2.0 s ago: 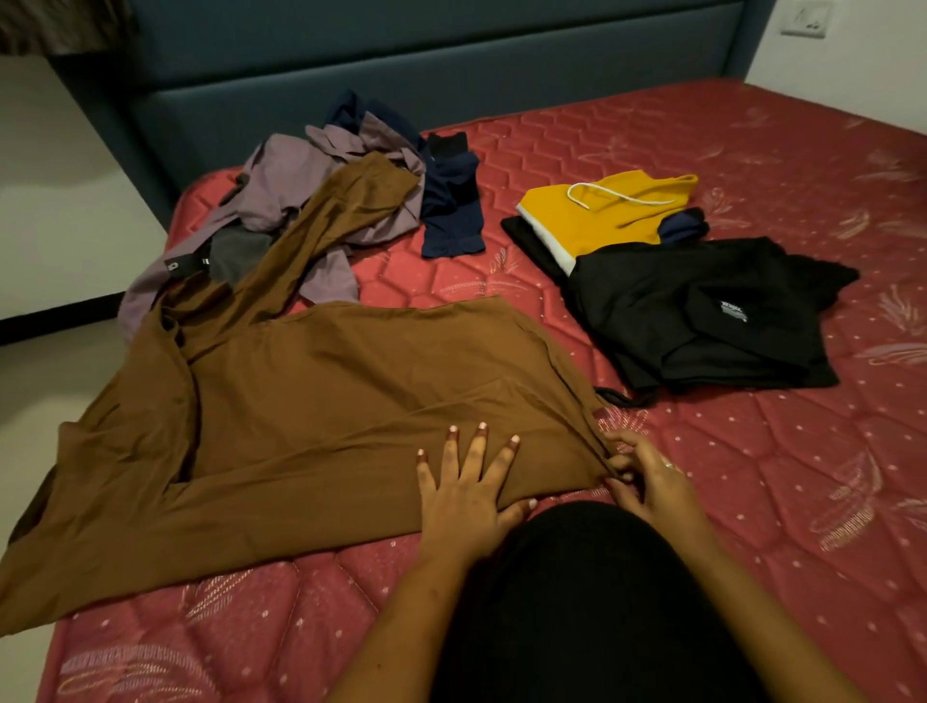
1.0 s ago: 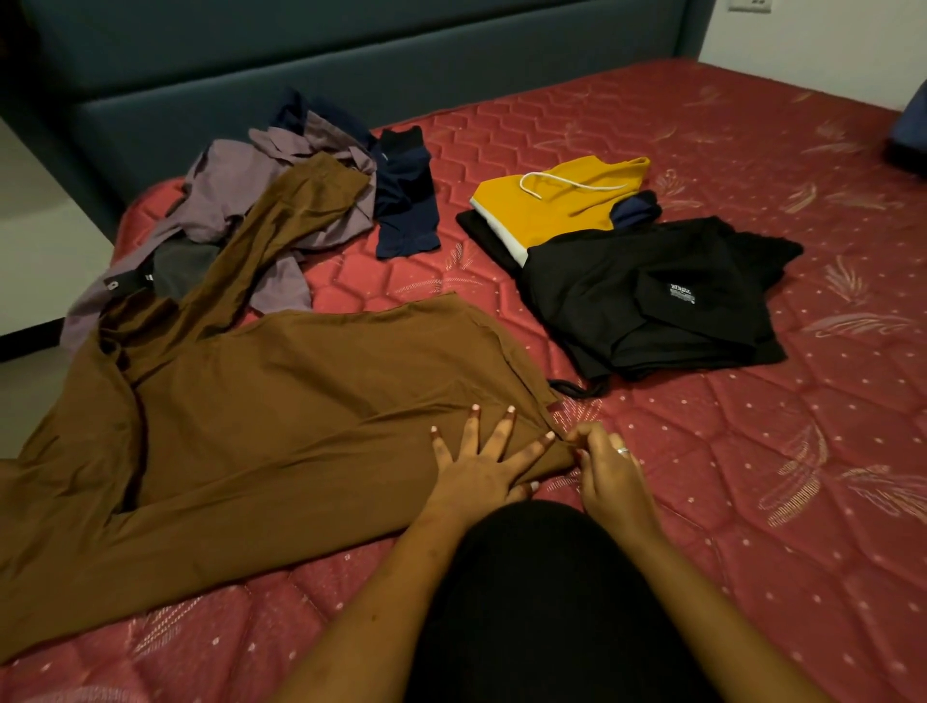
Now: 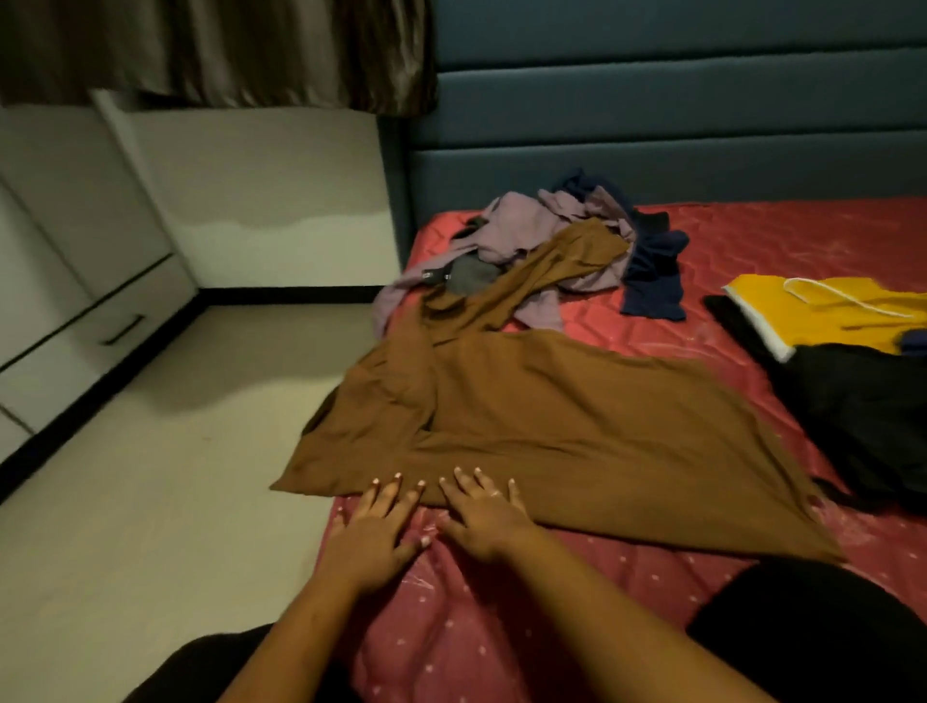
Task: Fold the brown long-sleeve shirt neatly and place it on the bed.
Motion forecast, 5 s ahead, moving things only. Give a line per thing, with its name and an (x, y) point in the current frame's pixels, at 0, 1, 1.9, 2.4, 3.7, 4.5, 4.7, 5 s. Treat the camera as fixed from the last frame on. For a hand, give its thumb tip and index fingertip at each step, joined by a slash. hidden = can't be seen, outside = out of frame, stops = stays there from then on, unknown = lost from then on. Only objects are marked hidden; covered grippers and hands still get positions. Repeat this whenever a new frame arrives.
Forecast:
brown long-sleeve shirt: (521, 413) (498, 398) (523, 411) (515, 404) (516, 408) stops
left hand: (434, 537)/(421, 479) (308, 469)/(310, 454) (396, 462)/(398, 465) (391, 461)/(394, 471) (397, 495)/(410, 472) (516, 527)/(532, 493) (580, 534)/(584, 490) (602, 540)/(597, 505)
right hand: (439, 516)/(441, 472) (340, 414)/(336, 393) (515, 391)/(543, 372) (476, 404)/(452, 395) (544, 458)/(563, 434) (650, 491)/(682, 464) (674, 456)/(664, 431) (694, 479)/(708, 460)

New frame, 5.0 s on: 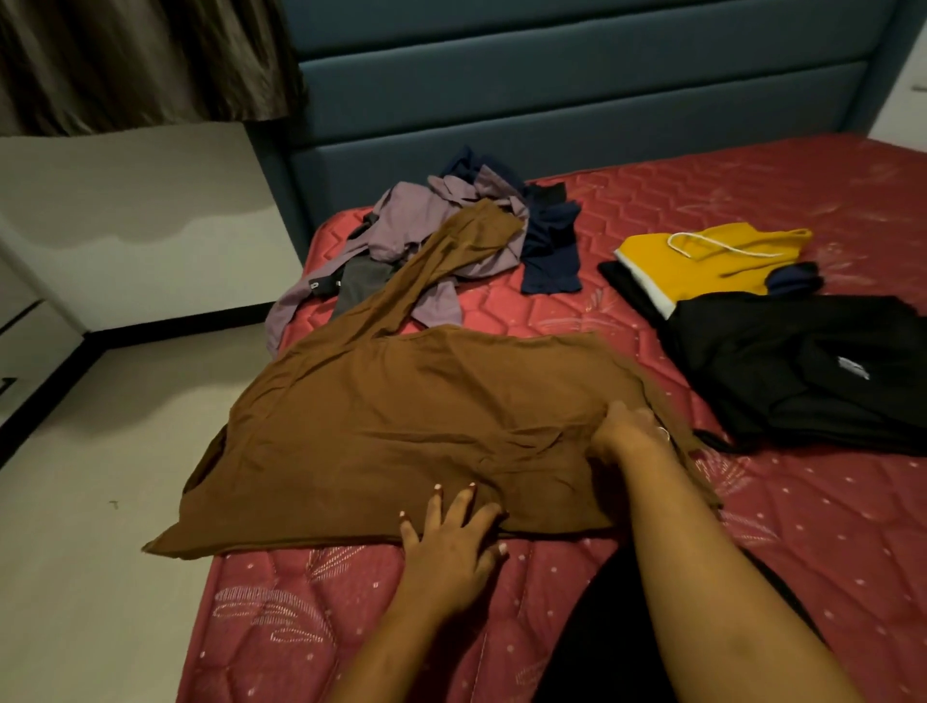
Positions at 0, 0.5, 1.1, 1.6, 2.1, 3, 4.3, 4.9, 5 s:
brown long-sleeve shirt: (417, 417) (418, 420) (425, 418) (425, 418) (425, 418) (418, 424) (410, 423) (411, 428) (433, 433)
left hand: (504, 543)/(500, 504) (524, 527)/(510, 500) (440, 478)/(422, 438) (323, 497)/(297, 464) (253, 501)/(245, 481) (178, 534)/(152, 526) (490, 530)/(501, 481) (526, 517)/(546, 471) (559, 522)/(578, 477)
right hand: (592, 457)/(607, 433) (607, 414)/(594, 395) (428, 465)/(428, 427) (477, 439)/(491, 403) (262, 509)/(251, 479) (356, 461)/(372, 420) (608, 448)/(614, 387) (632, 418)/(619, 394) (657, 416)/(645, 399)

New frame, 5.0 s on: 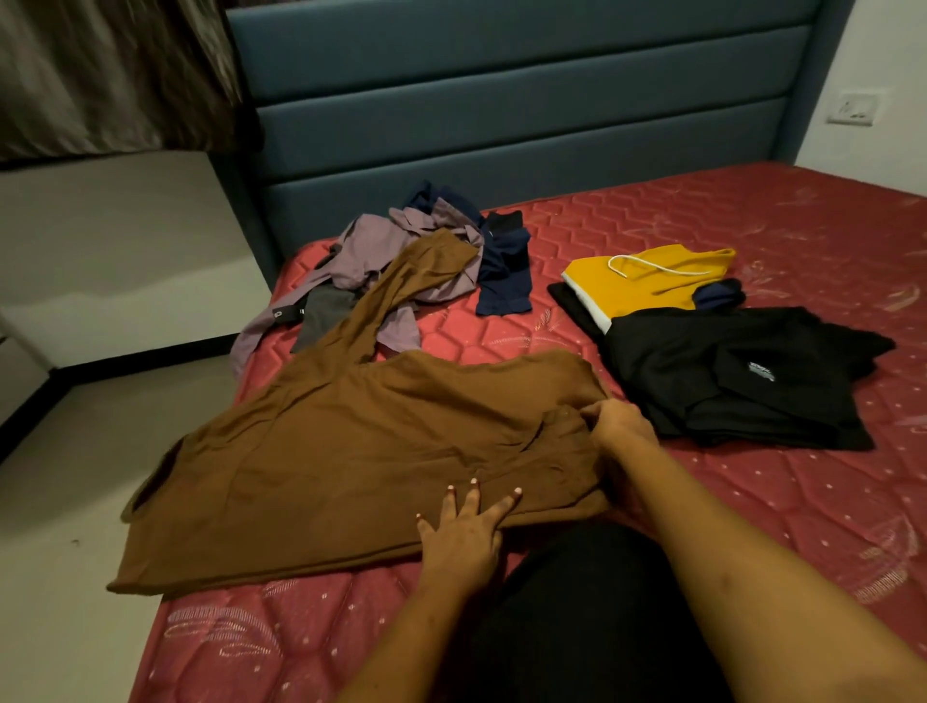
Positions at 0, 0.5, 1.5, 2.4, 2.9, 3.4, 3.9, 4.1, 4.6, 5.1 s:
brown long-sleeve shirt: (388, 449) (456, 459) (392, 463) (451, 445) (457, 444) (430, 457) (426, 477) (430, 475) (445, 480) (442, 476)
left hand: (499, 526)/(517, 483) (392, 495)/(384, 463) (150, 573)/(138, 557) (472, 440)/(462, 411) (437, 380)/(429, 363) (391, 415)/(392, 411) (412, 435)/(403, 440) (462, 430)/(452, 415) (476, 417)/(459, 409) (507, 426)/(498, 412)
right hand: (588, 422)/(580, 408) (618, 426)/(613, 392) (175, 572)/(187, 541) (547, 376)/(558, 357) (576, 366)/(570, 348) (611, 378)/(603, 373) (614, 405)/(625, 387) (621, 391)/(623, 368) (638, 389)/(639, 373) (635, 389)/(651, 348)

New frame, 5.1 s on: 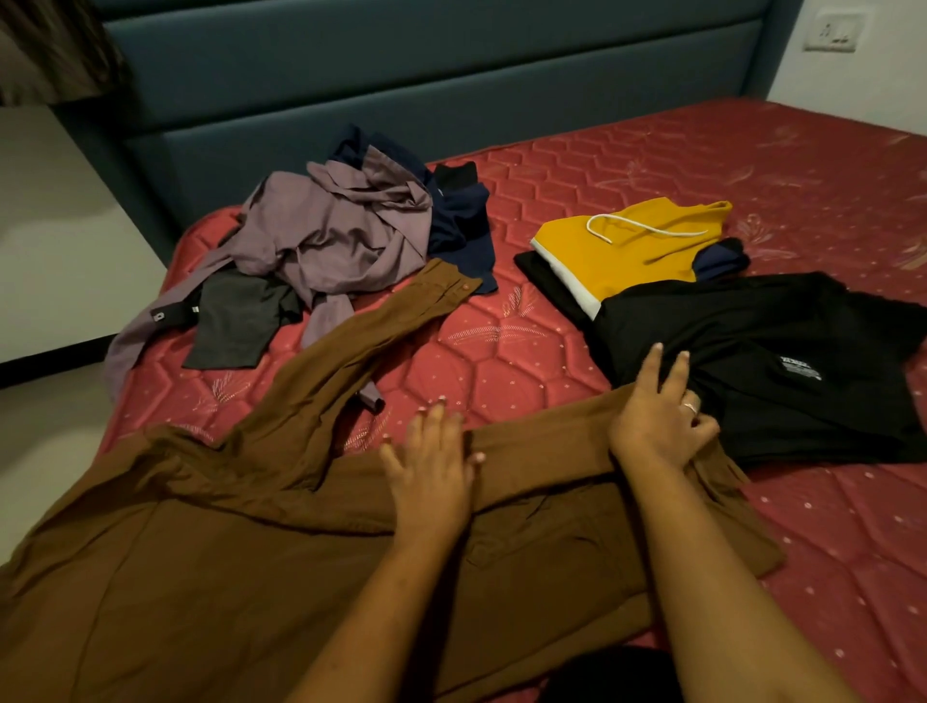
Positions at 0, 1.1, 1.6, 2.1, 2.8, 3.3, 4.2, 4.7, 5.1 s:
brown long-sleeve shirt: (394, 558) (354, 582) (334, 576) (308, 597) (268, 667) (300, 656) (317, 594) (349, 588) (349, 588)
left hand: (478, 461)/(465, 438) (194, 517)/(212, 492) (99, 510)/(102, 475) (45, 561)/(63, 524) outside outside/(112, 668) (51, 567)/(71, 521) (187, 553)/(163, 508) (179, 575)/(167, 499)
right hand: (642, 399)/(659, 343) (363, 418)/(380, 417) (293, 414)/(305, 397) (187, 647)/(179, 609) (178, 618)/(133, 581) outside (167, 558)/(188, 508) (203, 542)/(204, 497) (519, 456)/(542, 415)

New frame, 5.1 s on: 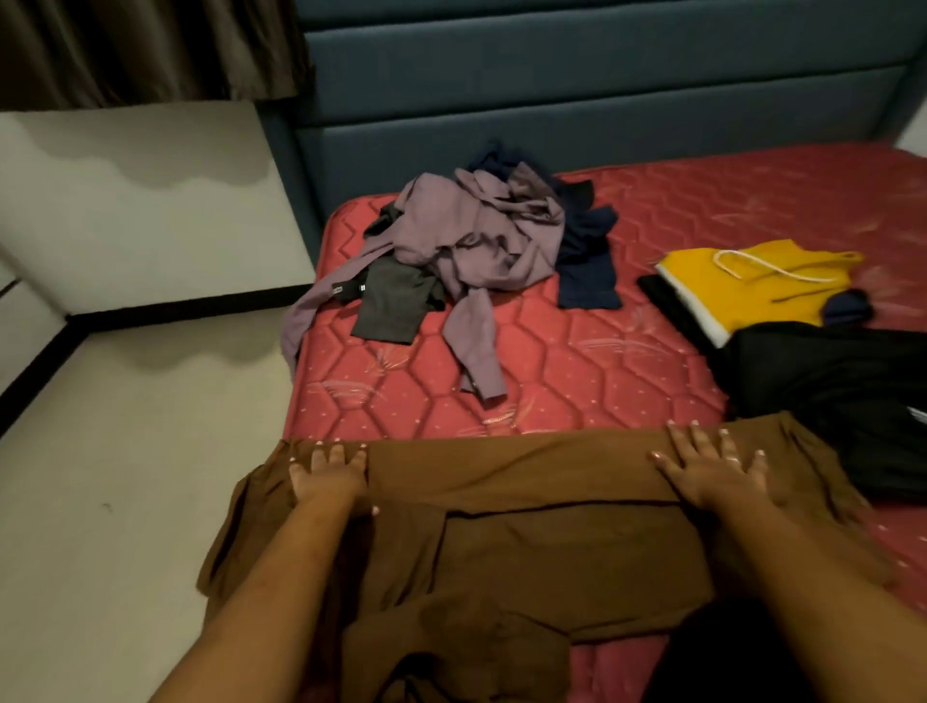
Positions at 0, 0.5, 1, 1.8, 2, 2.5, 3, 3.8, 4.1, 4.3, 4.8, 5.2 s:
left hand: (379, 498)/(363, 439) (604, 497)/(591, 447) (613, 511)/(613, 471) (590, 481)/(562, 440) (590, 481)/(562, 440) (562, 495)/(541, 445) (428, 465)/(389, 435) (342, 471)/(331, 443) (345, 466)/(321, 441) (415, 472)/(393, 440) (633, 474)/(600, 438) (705, 479)/(678, 438)
right hand: (654, 455)/(672, 424) (767, 446)/(775, 420) (775, 441)/(775, 415) (672, 457)/(670, 420) (710, 452)/(728, 418) (535, 463)/(537, 429) (526, 470)/(539, 432) (352, 498)/(358, 454) (391, 478)/(402, 438) (440, 470)/(450, 434) (638, 447)/(645, 414) (713, 438)/(729, 406)

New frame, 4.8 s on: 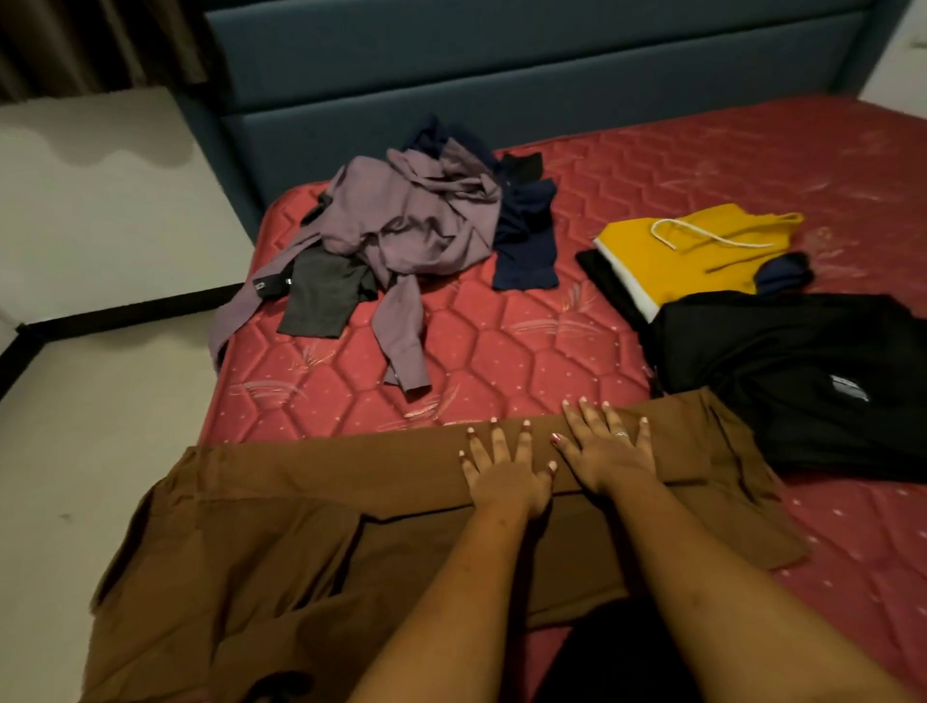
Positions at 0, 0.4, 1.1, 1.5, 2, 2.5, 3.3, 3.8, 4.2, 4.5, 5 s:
brown long-sleeve shirt: (449, 529) (449, 529) (461, 527) (446, 559) (451, 531) (439, 528) (432, 534) (454, 524) (452, 521) (454, 520) (464, 526)
left hand: (549, 460)/(522, 424) (622, 461)/(600, 420) (259, 662)/(253, 627) outside/(250, 646) (253, 515)/(267, 514) (356, 559)/(353, 508) (398, 538)/(404, 512) (387, 541)/(367, 521) (373, 536)/(355, 487) (348, 541)/(329, 507) (377, 559)/(358, 519)
right hand: (557, 433)/(568, 397) (634, 418)/(654, 384) outside/(307, 600) (397, 607)/(337, 624) (537, 455)/(534, 434) (601, 450)/(623, 395) (681, 406)/(666, 381) (501, 464)/(485, 444) (412, 560)/(406, 522) (381, 586)/(366, 524) (381, 537)/(359, 514)

